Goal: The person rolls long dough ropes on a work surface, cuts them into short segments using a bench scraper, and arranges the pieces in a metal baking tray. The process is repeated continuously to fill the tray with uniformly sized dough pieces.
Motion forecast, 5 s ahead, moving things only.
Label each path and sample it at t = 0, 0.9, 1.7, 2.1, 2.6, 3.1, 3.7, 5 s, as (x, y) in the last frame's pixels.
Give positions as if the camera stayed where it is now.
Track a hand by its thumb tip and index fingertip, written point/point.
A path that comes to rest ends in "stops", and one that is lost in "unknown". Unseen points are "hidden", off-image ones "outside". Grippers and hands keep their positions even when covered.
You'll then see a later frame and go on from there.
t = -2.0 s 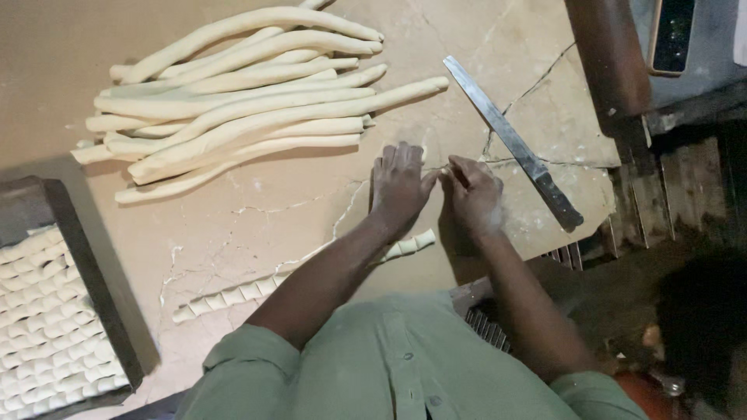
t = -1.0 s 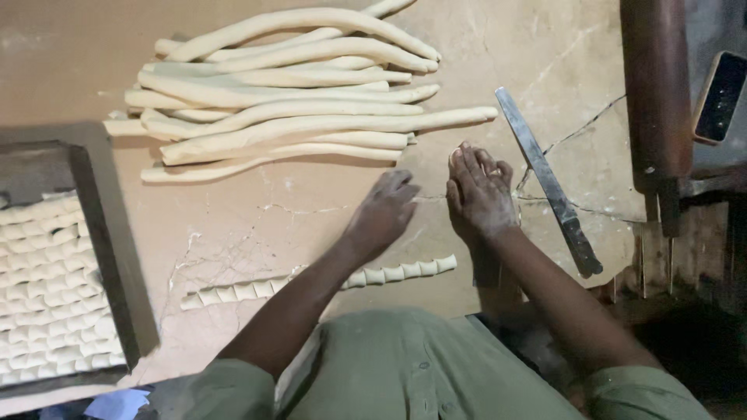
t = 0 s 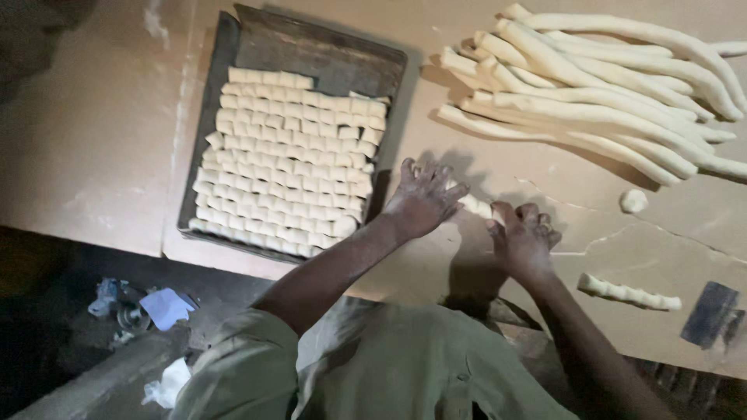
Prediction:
segmented dough rope: (474, 205) (311, 72) stops
short segmented dough strip: (630, 295) (630, 295) (537, 247) (340, 85) hidden hidden hidden hidden
long dough rope: (560, 138) (560, 138) (560, 138) (560, 138) (560, 138) (587, 151) (571, 190) (530, 285)
left hand: (455, 207)/(462, 184) (357, 112)/(346, 70) (533, 263)/(547, 239) (372, 112)/(370, 77) (439, 136)/(436, 86) (705, 176)/(734, 132) (627, 242)/(635, 208) (530, 333)/(542, 296)
right hand: (486, 224)/(492, 204) (410, 215)/(419, 179) (555, 268)/(555, 249) (429, 118)/(429, 105) (600, 99)/(661, 67) (652, 254)/(675, 232) (693, 228)/(686, 203) (553, 331)/(565, 297)

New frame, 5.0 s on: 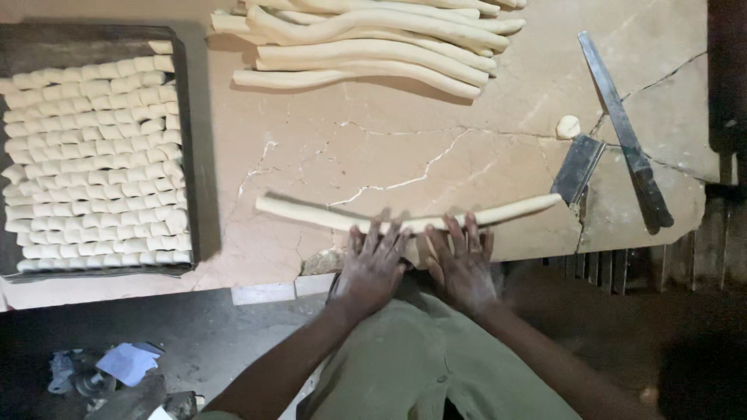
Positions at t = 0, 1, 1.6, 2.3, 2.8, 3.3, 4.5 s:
long dough rope: (409, 225) (413, 209) (408, 217) (418, 189) (417, 180) (405, 228) (412, 196)
metal bench scraper: (578, 169) (578, 169) (578, 169) (578, 169) (578, 169) (578, 169) (598, 141)
left hand: (404, 270)/(405, 231) (317, 233)/(318, 197) (301, 259)/(281, 226) (343, 193)/(335, 156) (302, 178)/(296, 141) (284, 268)/(278, 236) (327, 218)/(325, 193)
right hand: (423, 261)/(425, 225) (455, 205)/(460, 174) (493, 237)/(518, 203) (448, 179)/(462, 146) (468, 151)/(495, 122) (507, 247)/(520, 216) (580, 132)/(625, 142)

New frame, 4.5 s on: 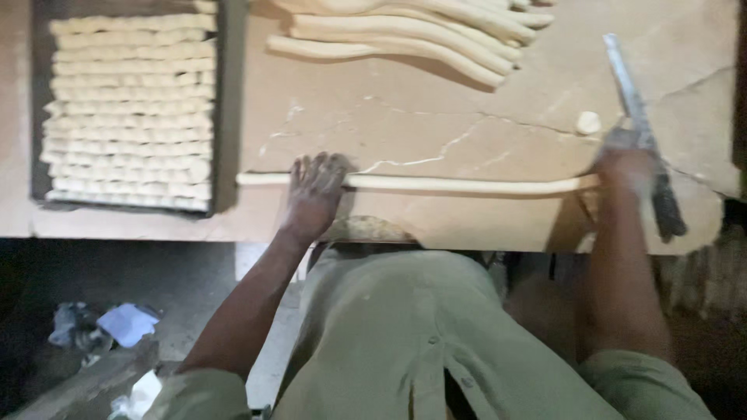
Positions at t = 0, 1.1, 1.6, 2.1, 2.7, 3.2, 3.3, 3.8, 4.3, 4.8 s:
long dough rope: (426, 183) (393, 182) (416, 183) (420, 183) (425, 182) (415, 185) (421, 184) (414, 185) (405, 183) (404, 183)
metal bench scraper: (619, 145) (289, 167) (323, 172) (361, 174) (383, 180) (422, 183) (450, 180) (485, 184) (516, 186) (540, 178)
left hand: (342, 191)/(343, 167) (262, 185)/(263, 169) (293, 190)/(296, 169) (323, 190)/(328, 159) (365, 193)/(369, 171) (403, 197)/(405, 169) (403, 195)/(402, 172) (440, 198)/(441, 173) (470, 202)/(474, 176) (502, 196)/(497, 176)
right hand: (600, 134)/(646, 149) (297, 194)/(312, 153) (328, 193)/(345, 156) (364, 197)/(386, 156) (399, 199)/(417, 157) (433, 205)/(449, 165) (443, 202)/(466, 167) (479, 206)/(495, 176) (505, 204)/(534, 169) (534, 199)/(549, 168)

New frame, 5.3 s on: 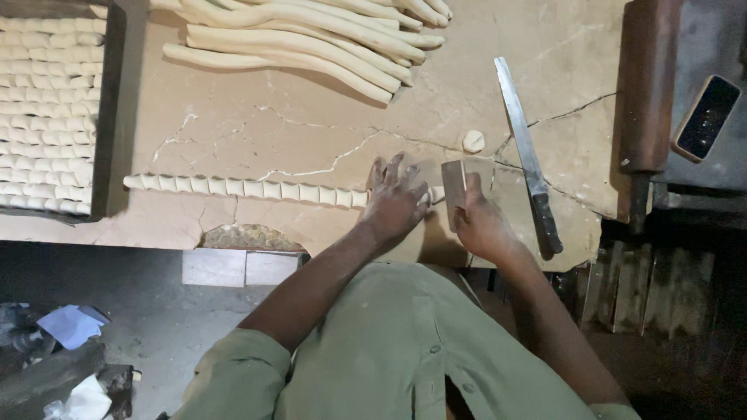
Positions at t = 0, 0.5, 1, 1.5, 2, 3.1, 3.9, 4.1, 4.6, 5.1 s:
long dough rope: (303, 192) (300, 194) (303, 193) (300, 195) (314, 195) (34, 7) hidden hidden hidden hidden
metal bench scraper: (454, 190) (493, 186) (509, 186) (503, 188) stops
segmented dough strip: hidden hidden hidden hidden hidden (221, 135) (357, 191) (264, 169) outside outside
left hand: (428, 210)/(425, 188) (454, 202)/(448, 183) (465, 206)/(457, 171) (377, 178)/(365, 149) (211, 203)/(205, 167) (28, 29)/outside (363, 218)/(369, 187) (291, 184)/(294, 156) outside (55, 195)/(44, 172)
right hand: (455, 210)/(473, 175) (496, 210)/(513, 180) (503, 200)/(530, 170) (459, 197)/(463, 181) (261, 222)/(250, 187) (115, 71)/(123, 32) (386, 215)/(402, 189) (316, 189)/(323, 169) (55, 226)/(33, 194) (113, 233)/(107, 202)

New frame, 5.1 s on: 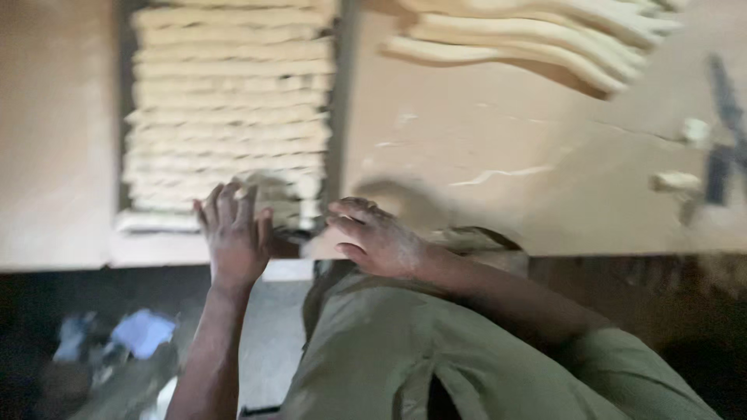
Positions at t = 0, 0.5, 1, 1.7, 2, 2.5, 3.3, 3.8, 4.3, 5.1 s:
small round dough ball: (694, 131) (694, 131) (694, 131) (694, 131) (694, 131) (694, 131) (300, 198) hidden hidden hidden
small dough end piece: (676, 182) (656, 186) (575, 180) (455, 173) (523, 169) (587, 170) (691, 170) stops
long dough rope: hidden hidden hidden hidden hidden hidden hidden (534, 8) (534, 123) (535, 135)
left hand: (268, 211)/(253, 187) (651, 209)/(655, 175) (484, 181)/(488, 162) (317, 200)/(318, 194) (456, 179)/(460, 161) (684, 172)/(706, 149) (315, 202)/(307, 191) (525, 36)/outside (523, 151)/(511, 127) (515, 118)/(517, 75)
right hand: (341, 250)/(331, 217) (677, 197)/(688, 182) (583, 188)/(587, 177) (458, 181)/(458, 164) (520, 180)/(525, 164) (657, 180)/(659, 164) (595, 154)/(601, 141) (536, 30)/outside (544, 195)/(545, 166) (595, 81)/(638, 40)

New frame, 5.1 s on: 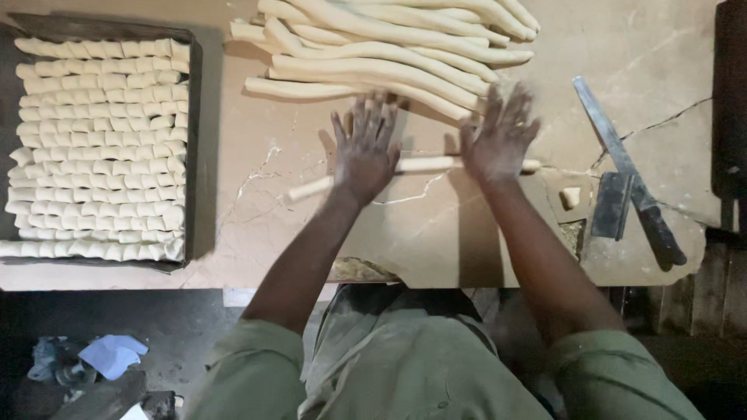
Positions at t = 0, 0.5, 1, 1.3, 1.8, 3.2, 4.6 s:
metal bench scraper: (612, 205) (612, 205) (612, 205) (612, 205) (612, 205) (320, 201) (419, 213)
long dough rope: (414, 165) (408, 237) (405, 201) (405, 235) (395, 213) (389, 218) (399, 218)
left hand: (396, 149)/(391, 108) (376, 274)/(376, 234) (343, 209)/(352, 170) (333, 250)/(324, 218) (312, 225)/(299, 187) (287, 221)/(291, 200) (385, 228)/(386, 200)
right hand: (459, 112)/(494, 72) (384, 273)/(394, 235) (428, 197)/(458, 161) (472, 243)/(490, 212) (469, 238)/(484, 201) (331, 227)/(341, 185) (416, 231)/(431, 202)

